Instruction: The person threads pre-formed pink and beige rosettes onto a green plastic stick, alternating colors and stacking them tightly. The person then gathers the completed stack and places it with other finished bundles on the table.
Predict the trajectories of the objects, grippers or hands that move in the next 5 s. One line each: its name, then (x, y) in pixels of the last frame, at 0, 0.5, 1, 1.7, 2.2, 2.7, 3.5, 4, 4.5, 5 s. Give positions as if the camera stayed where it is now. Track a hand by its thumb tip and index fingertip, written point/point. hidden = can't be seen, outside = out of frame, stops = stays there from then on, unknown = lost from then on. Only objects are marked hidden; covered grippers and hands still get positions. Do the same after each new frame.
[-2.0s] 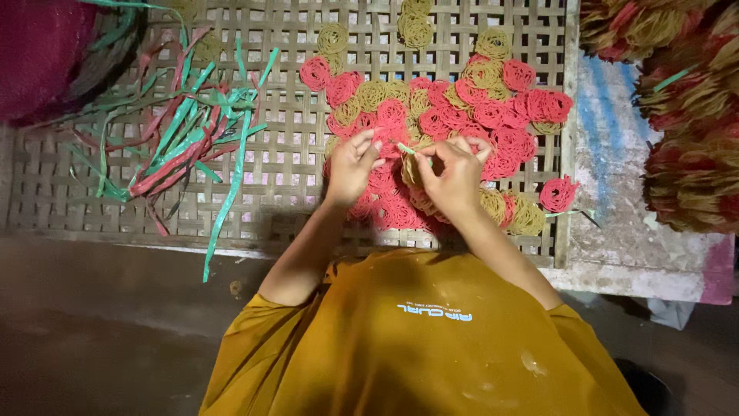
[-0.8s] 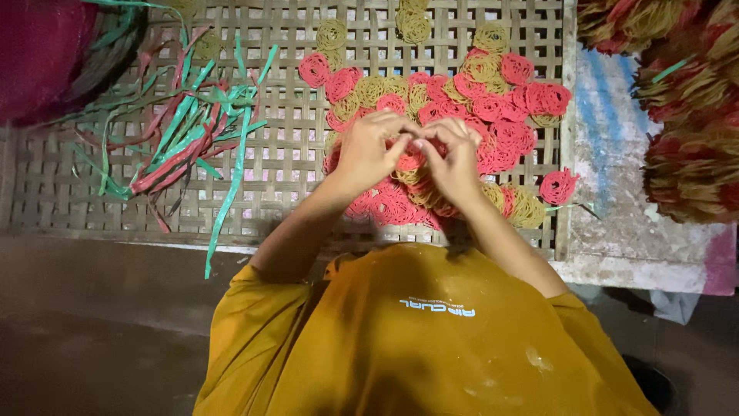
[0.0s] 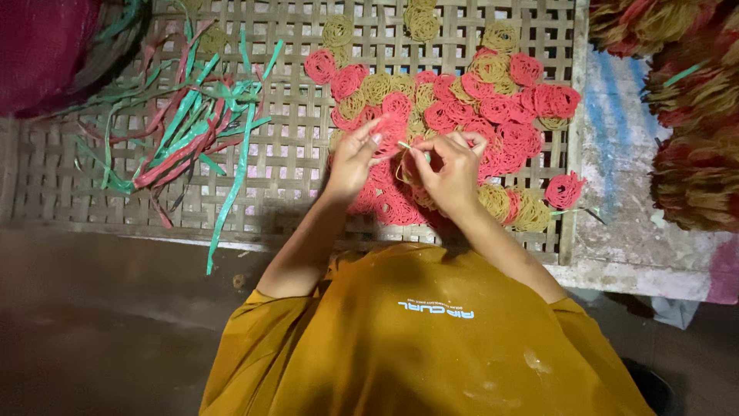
green string of stacked rosettes: (485, 199) (482, 202) (481, 213) (479, 216) (467, 213) (518, 186) (471, 214) (482, 216) (492, 215) (501, 208)
pink rosette: (388, 133) (400, 137) (401, 164) (405, 173) (412, 179) (525, 165) hidden hidden hidden hidden
left hand: (376, 137)/(386, 120) (394, 146)/(402, 120) (374, 165)/(392, 155) (390, 172)/(396, 167) (394, 160)/(395, 159) (567, 115)/(573, 116) (368, 188)/(368, 186) (386, 201)/(387, 200) (355, 165)/(358, 156) (381, 98)/(389, 61)
right hand: (412, 150)/(418, 150) (410, 151)/(418, 152) (405, 170)/(411, 171) (404, 179)/(410, 176) (569, 233)/(578, 213) (577, 217)/(574, 218) (582, 200)/(577, 205) (403, 213)/(405, 183) (421, 191)/(421, 191) (443, 170)/(443, 171)

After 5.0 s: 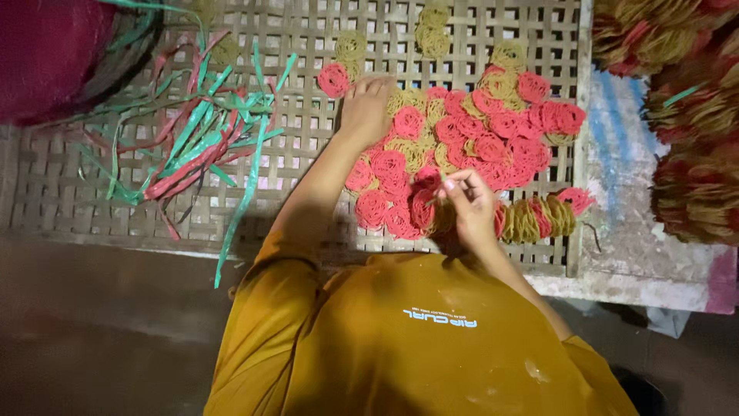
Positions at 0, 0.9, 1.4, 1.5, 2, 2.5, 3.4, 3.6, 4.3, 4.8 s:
green string of stacked rosettes: (503, 220) (500, 220) (491, 218) (488, 219) (486, 218) (489, 219) (495, 219) (493, 217) (489, 215) (497, 218)
beige rosette: hidden hidden (398, 149) (398, 153) (410, 158) (418, 167) (422, 195) hidden hidden hidden
beige rosette: hidden hidden hidden hidden hidden hidden hidden (390, 130) (422, 152) (419, 189)
left hand: (384, 112)/(392, 76) (408, 162)/(416, 135) (382, 142)/(397, 132) (383, 147)/(395, 135) (401, 161)/(411, 142) (403, 170)/(413, 160) (393, 160)/(398, 137) (396, 139)/(398, 126) (408, 168)/(413, 148) (427, 169)/(429, 162)
right hand: (447, 183)/(446, 183) (445, 166)/(445, 169) (424, 166)/(428, 168) (420, 165)/(427, 167) (414, 168)/(421, 170) (424, 168)/(422, 168) (428, 168)/(426, 167) (425, 164)/(421, 164) (426, 160)/(424, 161) (438, 174)/(435, 162)

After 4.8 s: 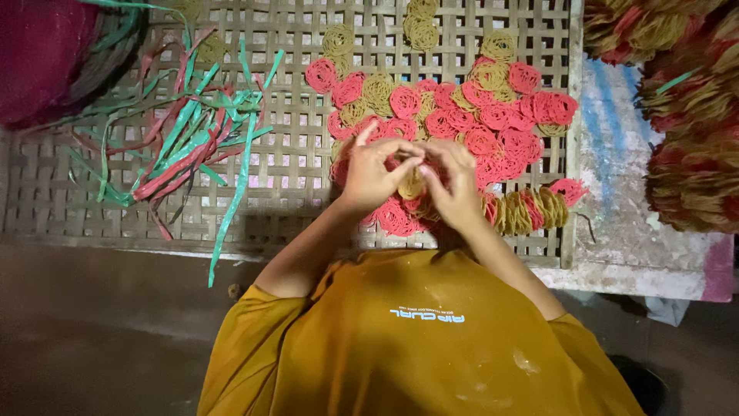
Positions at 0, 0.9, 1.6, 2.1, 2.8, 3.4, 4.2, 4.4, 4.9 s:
beige rosette: hidden (395, 141) (410, 163) (413, 183) hidden hidden hidden hidden hidden
beige rosette: hidden hidden hidden (401, 105) (410, 138) (414, 183) hidden hidden hidden
beige rosette: hidden hidden hidden hidden hidden hidden (399, 121) (406, 132) (417, 156)
left hand: (418, 162)/(420, 155) (380, 140)/(391, 120) (396, 157)/(406, 149) (405, 117)/(409, 89) (405, 141)/(415, 125) (407, 166)/(418, 161) (388, 113)/(397, 99) (394, 134)/(401, 116) (401, 157)/(410, 148)
right hand: (430, 167)/(427, 155) (415, 159)/(414, 156) (416, 164)/(413, 152) (424, 167)/(420, 162) (416, 154)/(411, 153) (431, 167)/(429, 153) (420, 156)/(415, 155) (414, 153)/(410, 155) (411, 162)/(410, 158)

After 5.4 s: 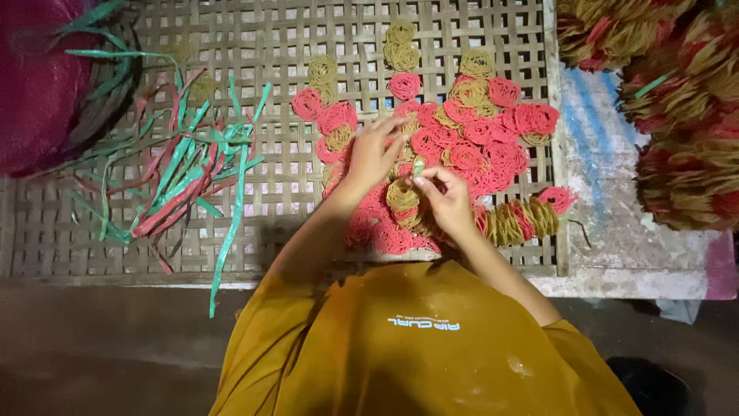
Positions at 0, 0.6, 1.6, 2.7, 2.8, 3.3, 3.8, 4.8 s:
beige rosette: (404, 127) (394, 139) (398, 178) hidden hidden hidden hidden hidden
beige rosette: hidden hidden hidden (389, 164) (390, 165) (395, 187) (401, 194) hidden
beige rosette: (338, 138) (338, 138) (338, 138) (338, 138) (338, 138) (338, 138) (356, 143) (385, 153)
left hand: (408, 135)/(412, 118) (386, 129)/(395, 118) (393, 181)/(394, 151) (381, 170)/(386, 147) (382, 170)/(389, 148) (383, 178)/(397, 166) (348, 141)/(354, 117) (366, 161)/(375, 155)
right hand: (416, 179)/(412, 179) (416, 167)/(413, 169) (397, 173)/(406, 175) (394, 172)/(398, 175) (393, 172)/(398, 174) (403, 175)/(404, 171) (415, 175)/(410, 178) (398, 170)/(396, 174)

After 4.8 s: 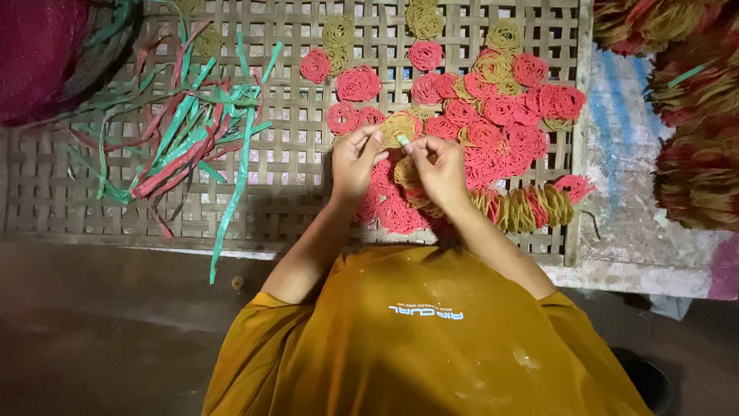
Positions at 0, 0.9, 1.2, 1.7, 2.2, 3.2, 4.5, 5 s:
green string of stacked rosettes: (483, 205) (479, 206) (486, 207) (497, 209) (488, 208) (481, 206) (479, 207) (488, 204)
beige rosette: (397, 128) (405, 158) hidden hidden hidden hidden hidden hidden
beige rosette: (338, 30) (338, 30) (338, 30) (373, 75) (408, 119) (413, 122) (407, 147) hidden
left hand: (377, 135)/(386, 129) (395, 148)/(400, 144) (417, 141)/(422, 135) (347, 30)/(349, 5) (389, 126)/(398, 111) (393, 139)/(404, 119) (398, 148)/(405, 139) (414, 142)/(416, 133)
right hand: (410, 147)/(407, 151) (417, 153)/(413, 143) (419, 154)/(416, 148) (428, 155)/(425, 156) (421, 142)/(417, 146) (415, 142)/(413, 144) (411, 151)/(414, 151) (418, 151)/(416, 146)

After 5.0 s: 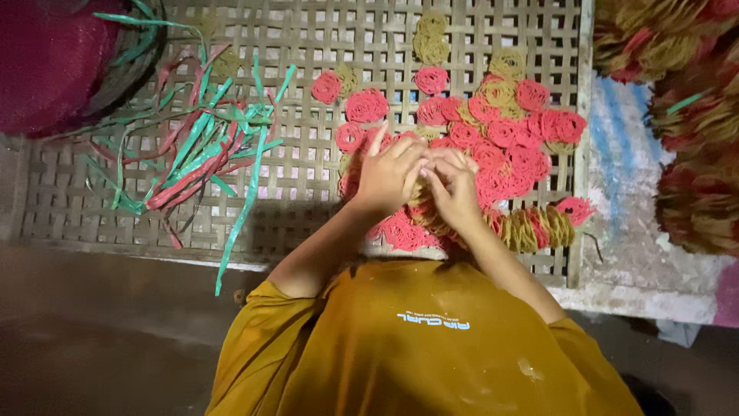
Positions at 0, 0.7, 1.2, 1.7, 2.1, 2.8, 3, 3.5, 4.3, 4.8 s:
pink rosette: (368, 105) (390, 141) (408, 152) (389, 102) stops
pink rosette: (377, 143) (377, 143) (377, 143) (377, 143) (379, 132) (413, 149) (413, 162) (412, 186) hidden hidden
pink rosette: hidden hidden hidden hidden hidden (408, 136) (408, 136) (408, 136) (409, 129) (412, 166)
left hand: (420, 163)/(422, 155) (378, 142)/(388, 125) (394, 164)/(401, 145) (373, 169)/(369, 138) (366, 143)/(377, 123) (398, 159)/(401, 147) (392, 176)/(405, 160) (414, 163)/(414, 160) (398, 132)/(403, 111) (399, 170)/(407, 163)
right hand: (424, 171)/(422, 167) (417, 166)/(417, 167) (414, 167)/(419, 170) (426, 164)/(430, 168) (417, 168)/(422, 169) (416, 163)/(421, 165) (417, 164)/(421, 166) (426, 170)/(424, 161) (420, 155)/(424, 154) (410, 175)/(411, 174)

